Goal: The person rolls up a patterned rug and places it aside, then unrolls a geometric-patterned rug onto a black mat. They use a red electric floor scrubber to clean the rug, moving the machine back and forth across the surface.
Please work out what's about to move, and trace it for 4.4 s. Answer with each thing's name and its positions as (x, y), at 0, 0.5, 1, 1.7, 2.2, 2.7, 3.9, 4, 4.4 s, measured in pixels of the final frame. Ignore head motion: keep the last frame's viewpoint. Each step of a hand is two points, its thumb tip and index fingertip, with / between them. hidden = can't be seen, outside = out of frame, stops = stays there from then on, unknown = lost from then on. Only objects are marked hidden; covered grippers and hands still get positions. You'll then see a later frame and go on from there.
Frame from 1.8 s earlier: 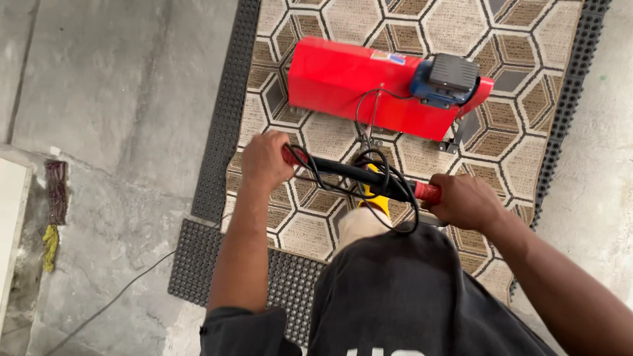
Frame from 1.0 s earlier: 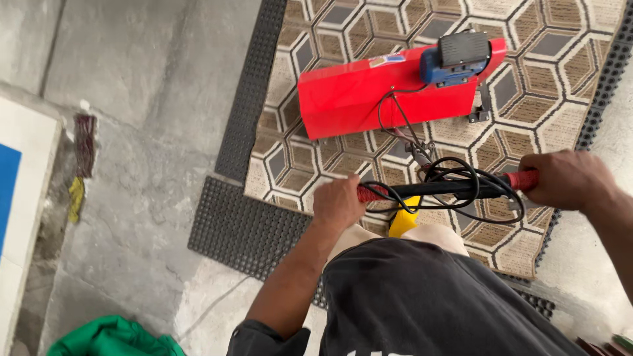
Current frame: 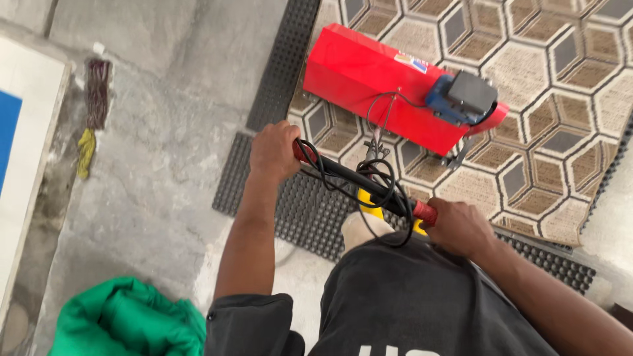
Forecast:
red electric floor scrubber: (398, 92) (404, 157) (413, 187) (410, 179) (396, 143) (379, 81) (516, 96) (528, 109) (602, 135)
left hand: (295, 157)/(294, 145) (320, 239)/(310, 233) (353, 279)/(341, 275) (376, 306)/(365, 299) (347, 251)/(327, 253) (323, 169)/(316, 163) outside outside outside
right hand: (424, 227)/(430, 213) (463, 273)/(462, 257) (502, 291)/(501, 276) (522, 293)/(520, 276) (482, 263)/(485, 244) (478, 169)/(478, 164) outside outside outside

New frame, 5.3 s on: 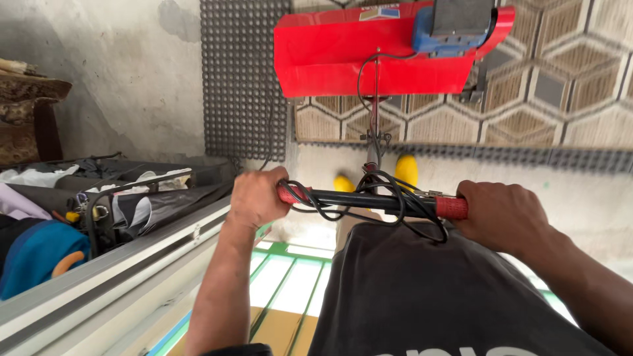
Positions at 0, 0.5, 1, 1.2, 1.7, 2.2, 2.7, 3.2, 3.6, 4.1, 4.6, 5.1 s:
red electric floor scrubber: (379, 53) (351, 122) (344, 137) (338, 127) (342, 58) outside outside outside outside outside outside outside
left hand: (290, 193)/(284, 184) (297, 265)/(295, 250) (295, 287)/(292, 274) (290, 270)/(287, 260) (287, 190)/(279, 181) (294, 20)/(284, 7) outside outside outside outside outside outside
right hand: (453, 218)/(468, 208) (459, 289)/(467, 277) (441, 321)/(446, 312) (441, 305)/(445, 290) (458, 221)/(469, 194) (480, 45)/(489, 30) outside outside outside outside outside outside

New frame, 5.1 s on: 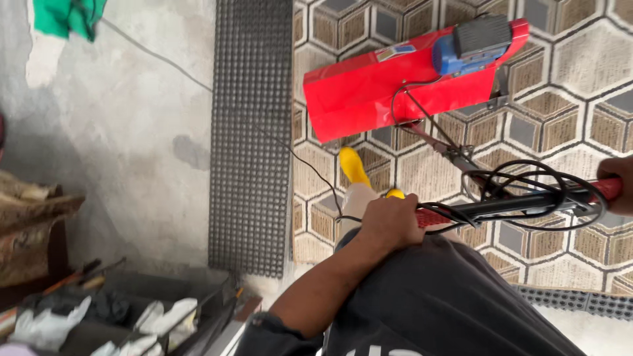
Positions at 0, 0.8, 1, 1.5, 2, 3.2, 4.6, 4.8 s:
red electric floor scrubber: (405, 85) outside outside outside (357, 32) (334, 202) outside outside
left hand: (420, 226)/(408, 209) (328, 76)/(325, 63) (310, 42)/(311, 31) (276, 26)/(278, 18) (334, 106)/(331, 97) (308, 315)/(303, 303) outside outside
right hand: (582, 205)/(597, 189) (516, 99)/(528, 81) (500, 70)/(513, 57) (437, 55)/(454, 52) (498, 83)/(512, 63) (460, 315)/(477, 301) outside outside

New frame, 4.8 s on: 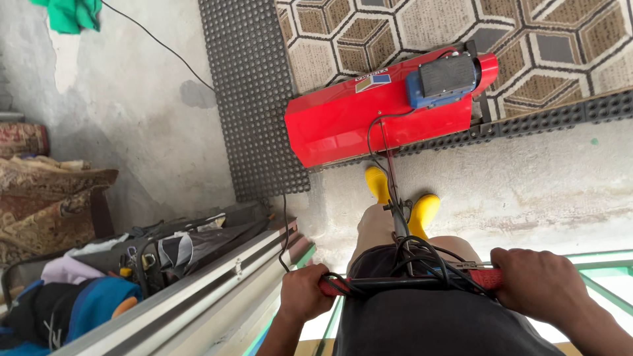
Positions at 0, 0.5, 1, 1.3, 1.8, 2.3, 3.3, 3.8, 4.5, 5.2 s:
red electric floor scrubber: (380, 114) (374, 81) outside outside outside outside outside outside outside outside
left hand: (339, 282)/(327, 278) (323, 242)/(308, 237) (290, 134)/(277, 131) (276, 38)/(265, 30) outside outside outside outside outside outside
right hand: (504, 281)/(508, 276) (484, 242)/(484, 238) (447, 113)/(447, 107) outside outside outside outside outside outside outside

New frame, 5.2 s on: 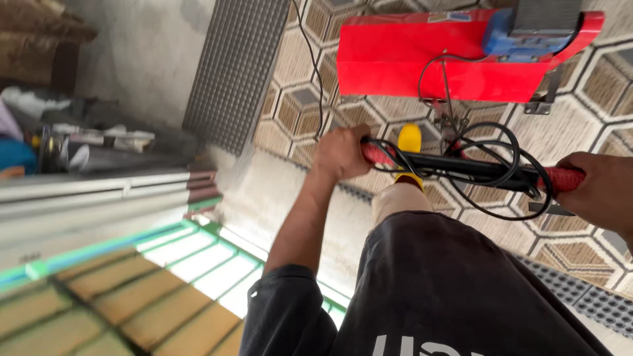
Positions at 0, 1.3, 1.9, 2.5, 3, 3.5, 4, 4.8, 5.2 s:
red electric floor scrubber: (445, 54) (403, 237) (376, 239) (420, 185) (510, 71) outside outside outside outside
left hand: (370, 157)/(365, 142) (311, 339)/(310, 330) (283, 330)/(278, 321) (313, 268)/(301, 255) (341, 140)/(337, 131) outside outside outside outside
right hand: (555, 195)/(559, 176) outside outside (432, 351)/(441, 338) (483, 228)/(490, 212) (570, 48)/(591, 43) outside outside outside

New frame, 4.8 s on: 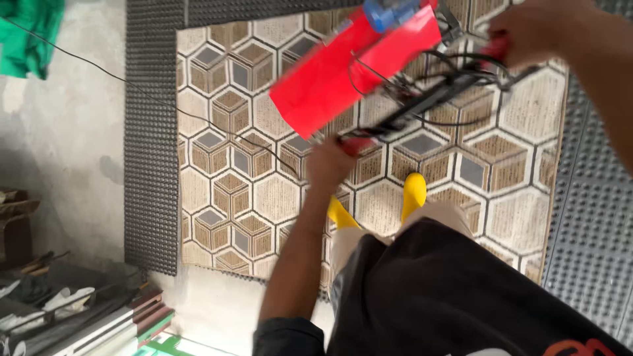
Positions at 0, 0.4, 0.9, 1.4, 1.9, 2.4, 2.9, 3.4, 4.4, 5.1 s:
red electric floor scrubber: (354, 57) (382, 92) (386, 179) (394, 284) outside outside outside outside (438, 250) (430, 63)
left hand: (358, 151)/(341, 144) (418, 207)/(393, 198) (395, 301)/(375, 286) outside outside outside outside outside (326, 291)/(320, 285) (355, 112)/(351, 96)
right hand: (506, 67)/(500, 46) (568, 111)/(564, 92) (552, 262)/(556, 232) outside outside outside outside outside outside/(478, 349) (502, 166)/(531, 158)

